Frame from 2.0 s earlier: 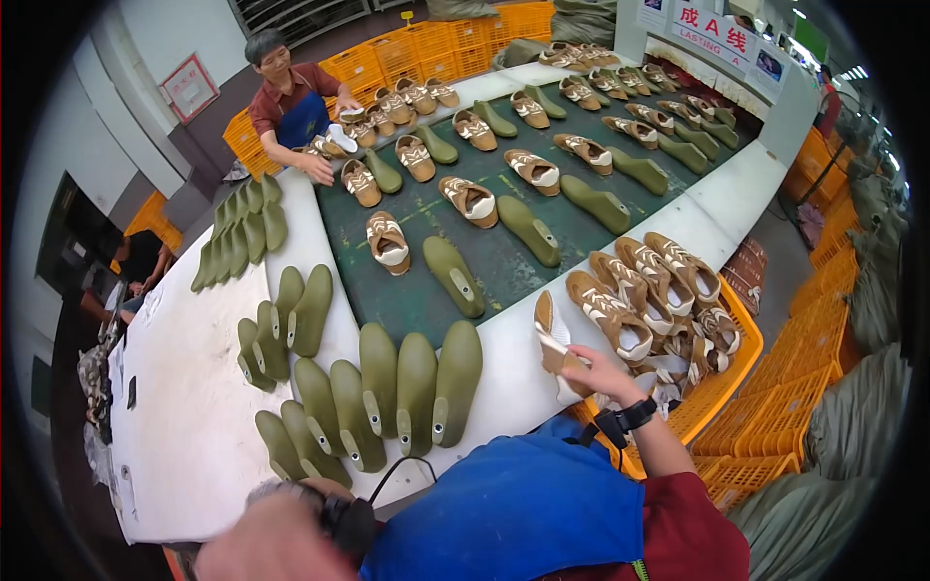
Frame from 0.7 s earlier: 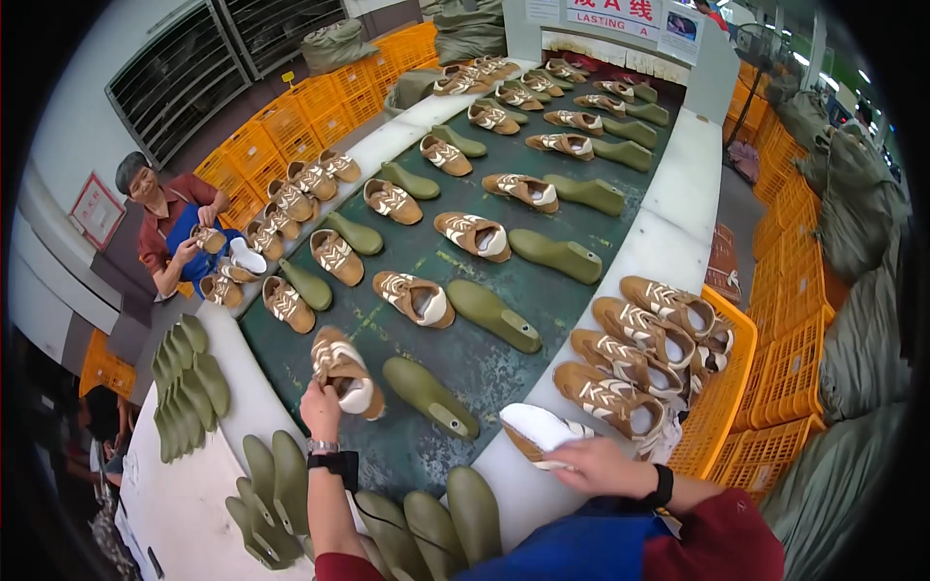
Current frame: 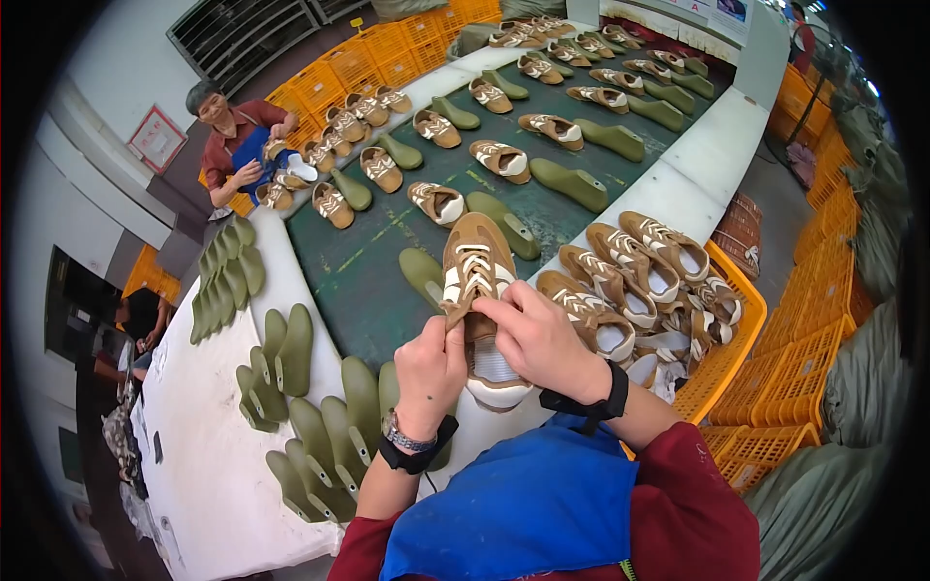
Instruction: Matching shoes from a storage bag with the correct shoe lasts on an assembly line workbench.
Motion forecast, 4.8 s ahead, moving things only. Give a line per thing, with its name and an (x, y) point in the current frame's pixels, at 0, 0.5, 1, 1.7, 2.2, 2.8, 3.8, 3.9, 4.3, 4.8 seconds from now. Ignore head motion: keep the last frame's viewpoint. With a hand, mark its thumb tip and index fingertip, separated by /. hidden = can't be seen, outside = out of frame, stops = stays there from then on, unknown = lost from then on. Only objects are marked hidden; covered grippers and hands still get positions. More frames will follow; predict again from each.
brown sneaker with white stripes: (484, 302) (504, 318) (485, 297) (362, 250) (372, 233) stops
brown sneaker with white stripes: (500, 160) (500, 160) (500, 160) (500, 160) (507, 152) (460, 193) (457, 223) (460, 232) (454, 228) (471, 190)
left hand: (457, 323)/(451, 332) (476, 330)/(492, 290) (464, 337)/(482, 315) (348, 259)/(344, 251) (357, 270)/(344, 261) (447, 221)/(437, 203) (420, 235)/(411, 215) (435, 247)/(435, 212) (428, 265)/(437, 254) (438, 240)/(428, 209)
right hand: (503, 328)/(484, 314) (523, 322)/(516, 301) (532, 271)/(541, 246) (687, 143)/(678, 137) (527, 176)/(521, 171) (462, 237)/(461, 235) (486, 222)/(466, 216) (478, 214)/(455, 194) (481, 201)/(481, 176) (502, 209)/(491, 201)

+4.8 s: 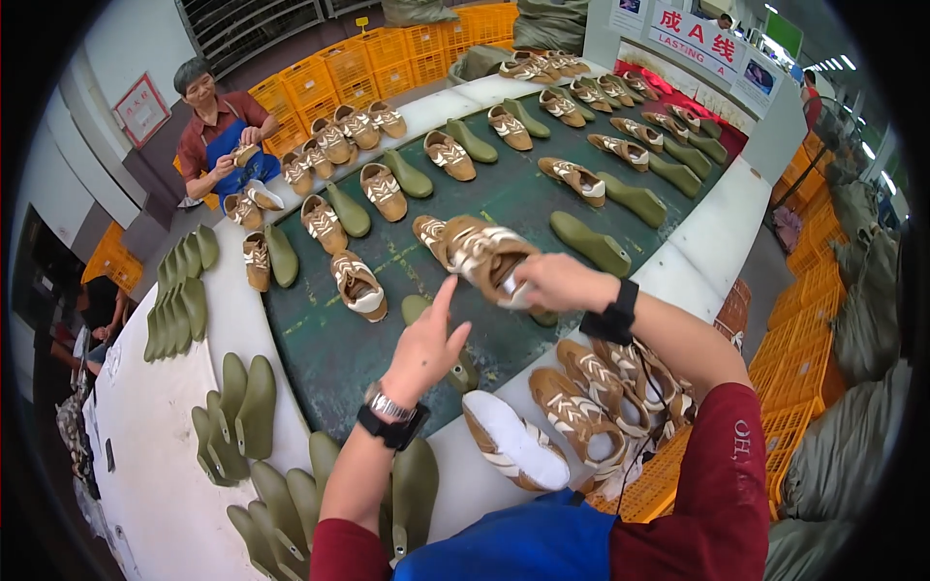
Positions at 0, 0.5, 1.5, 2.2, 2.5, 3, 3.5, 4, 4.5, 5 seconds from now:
brown sneaker with white stripes: (516, 440) (516, 440) (516, 440) (516, 440) (516, 440) (503, 452) (447, 523) (428, 528) (429, 532) (427, 522)
brown sneaker with white stripes: (494, 261) (516, 206) (536, 188) stops
green plastic shoe last: (413, 494) (413, 494) (405, 495) (334, 391) (355, 394) stops
left hand: (459, 332)/(452, 291) (358, 443)/(351, 418) (346, 568)/(329, 551) (306, 569)/(292, 553) (326, 568)/(311, 548) (400, 551)/(395, 520) (419, 537)/(413, 511) (411, 536)/(401, 537) (406, 537)/(414, 525) (414, 545)/(427, 536)
right hand: (533, 298)/(521, 285) (538, 221)/(533, 197) (405, 545)/(405, 528) (371, 405)/(368, 401) (402, 420)/(385, 399) (506, 463)/(506, 446) (461, 533)/(450, 503) (443, 540)/(424, 533) (454, 539)/(437, 542) (470, 503)/(467, 488)

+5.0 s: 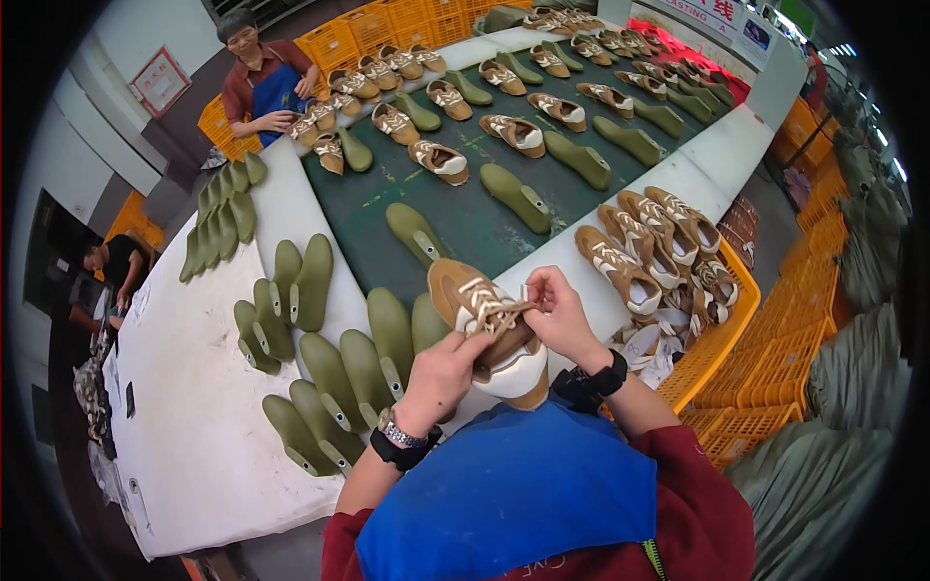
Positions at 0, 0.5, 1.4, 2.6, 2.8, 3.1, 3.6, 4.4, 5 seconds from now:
brown sneaker with white stripes: (490, 328) (546, 313) stops
brown sneaker with white stripes: (618, 269) (609, 266) (468, 303) (476, 300) (482, 307) (496, 308) (603, 280) stops
brown sneaker with white stripes: (639, 244) (639, 244) (639, 244) (639, 244) (639, 244) (639, 244) (630, 239) (493, 290) (503, 306)
left hand: (476, 361)/(490, 343) (470, 377)/(476, 348) (475, 354)/(463, 320) (435, 325)/(430, 297) (454, 337)/(474, 315) (476, 348)/(496, 334) (482, 369)/(492, 341) (480, 331)/(462, 294) (471, 324)/(466, 299)
right hand: (528, 312)/(527, 288) (614, 302)/(617, 282) (494, 346)/(481, 314) (504, 334)/(493, 332) (510, 325)/(502, 311) (544, 304)/(541, 286) (641, 275)/(640, 268) (506, 343)/(509, 306) (527, 326)/(514, 301)

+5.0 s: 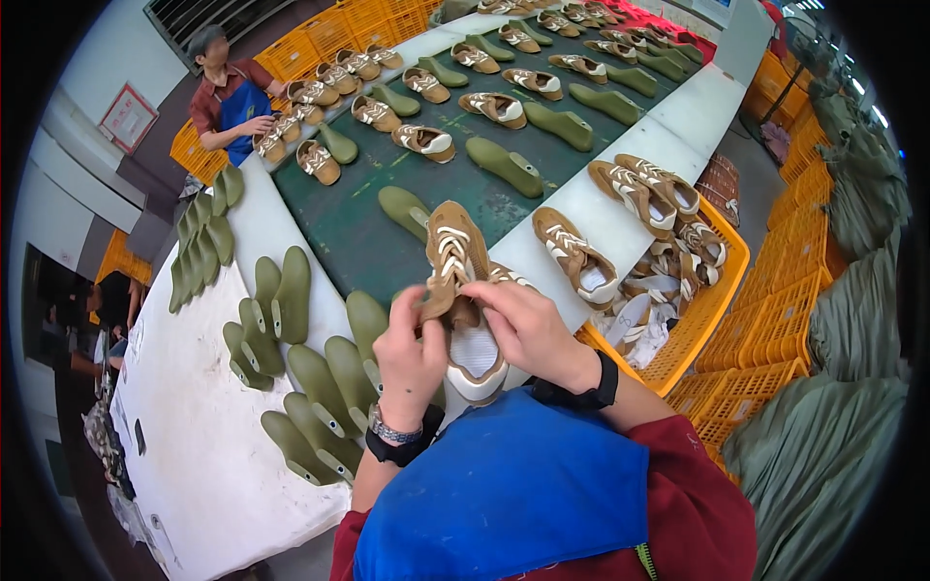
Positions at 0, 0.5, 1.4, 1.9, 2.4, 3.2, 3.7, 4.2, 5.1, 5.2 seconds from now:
brown sneaker with white stripes: (464, 295) (463, 307) (524, 258) (553, 271) (553, 271) (553, 271) (553, 271) (553, 271) hidden hidden
brown sneaker with white stripes: (632, 196) (632, 196) (632, 196) (624, 187) (575, 186) (544, 239) (601, 219) stops
brown sneaker with white stripes: (657, 183) (657, 183) (657, 183) (657, 183) (657, 183) (657, 183) (657, 183) (642, 173) (558, 253) (558, 253)
left hand: (435, 317)/(426, 292) (430, 312)/(421, 295) (450, 343)/(452, 307) (459, 362)/(460, 334) (520, 315)/(503, 269) (511, 260)/(497, 241) (507, 315)/(500, 296) (456, 358)/(441, 343) (346, 458)/(323, 449) (339, 452)/(315, 442)
right hand: (491, 312)/(470, 288) (484, 321)/(464, 313) (557, 254)/(547, 226) (636, 210)/(641, 195) (599, 241)/(604, 226) (591, 242)/(579, 215) (635, 215)/(631, 206) (654, 193)/(659, 189) (473, 353)/(460, 334) (436, 400)/(424, 379)

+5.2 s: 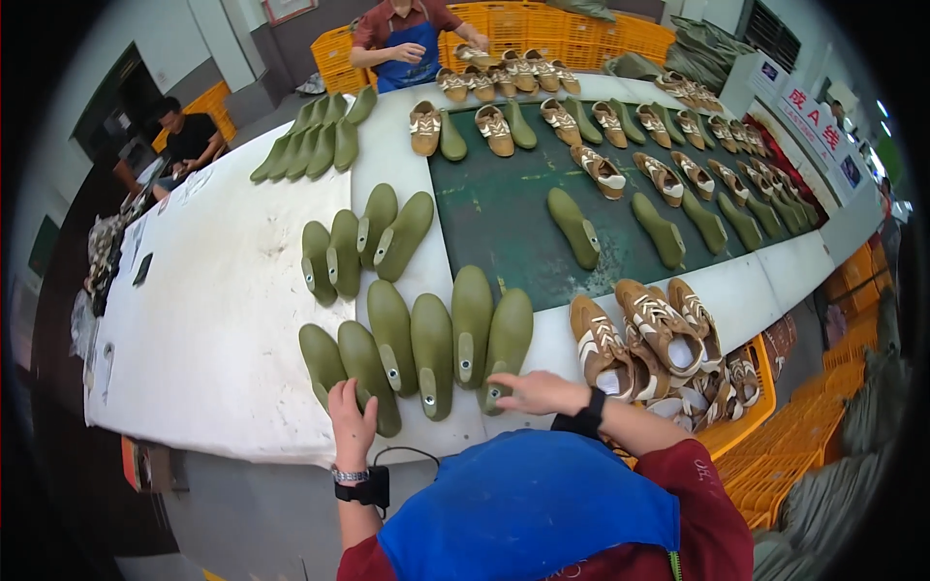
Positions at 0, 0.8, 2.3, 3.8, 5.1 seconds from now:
brown sneaker with white stripes: (602, 346) hidden (564, 308) (530, 184) (530, 184)
brown sneaker with white stripes: hidden hidden hidden (568, 345) (442, 279)
green plastic shoe last: (507, 346) (512, 249) (502, 250) stops
left hand: (371, 403)/(353, 383) (357, 397)/(349, 389) (347, 390)/(345, 383) (346, 385)/(345, 380) (393, 349)/(389, 330)
right hand: (502, 401)/(497, 378) (518, 272)/(513, 264) (575, 353)/(577, 341) (574, 367)/(595, 348) (459, 305)/(465, 293)

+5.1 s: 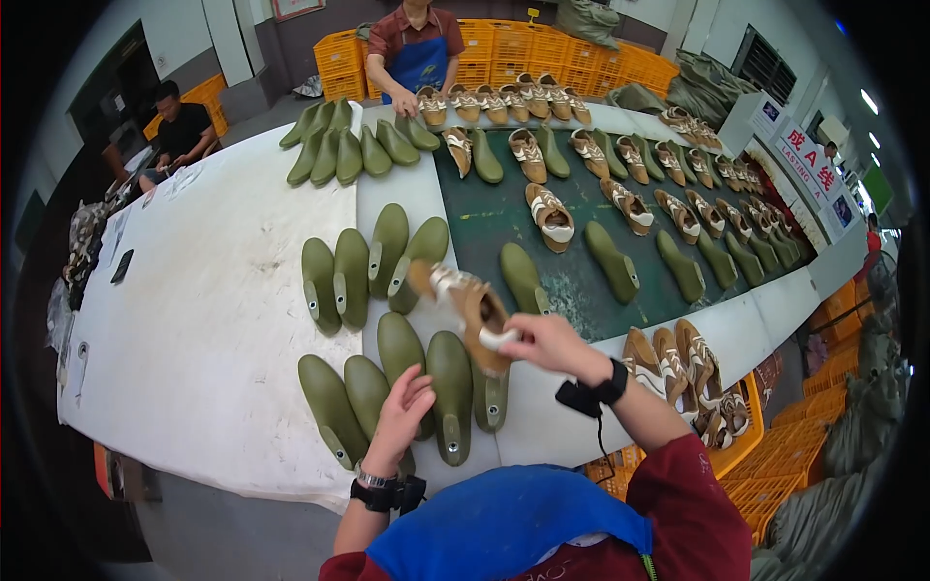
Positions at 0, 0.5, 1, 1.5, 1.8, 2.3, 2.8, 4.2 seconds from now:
brown sneaker with white stripes: (642, 363) (642, 363) (642, 363) (642, 363) (628, 367) (624, 387) (651, 396) (651, 396)
brown sneaker with white stripes: (468, 312) (472, 214) stops
left hand: (425, 393)/(416, 369) (349, 427)/(327, 408) (339, 415)/(323, 398) (373, 426)/(347, 404) (446, 394)/(431, 371) (440, 414)/(426, 402) (594, 438)/(603, 416) (549, 438)/(533, 439)
right hand: (504, 351)/(508, 337) (485, 295)/(481, 269) (433, 401)/(428, 379) (491, 412)/(489, 390) (632, 413)/(646, 384) (641, 411)/(645, 395) (674, 451)/(671, 453) (736, 384)/(735, 379)

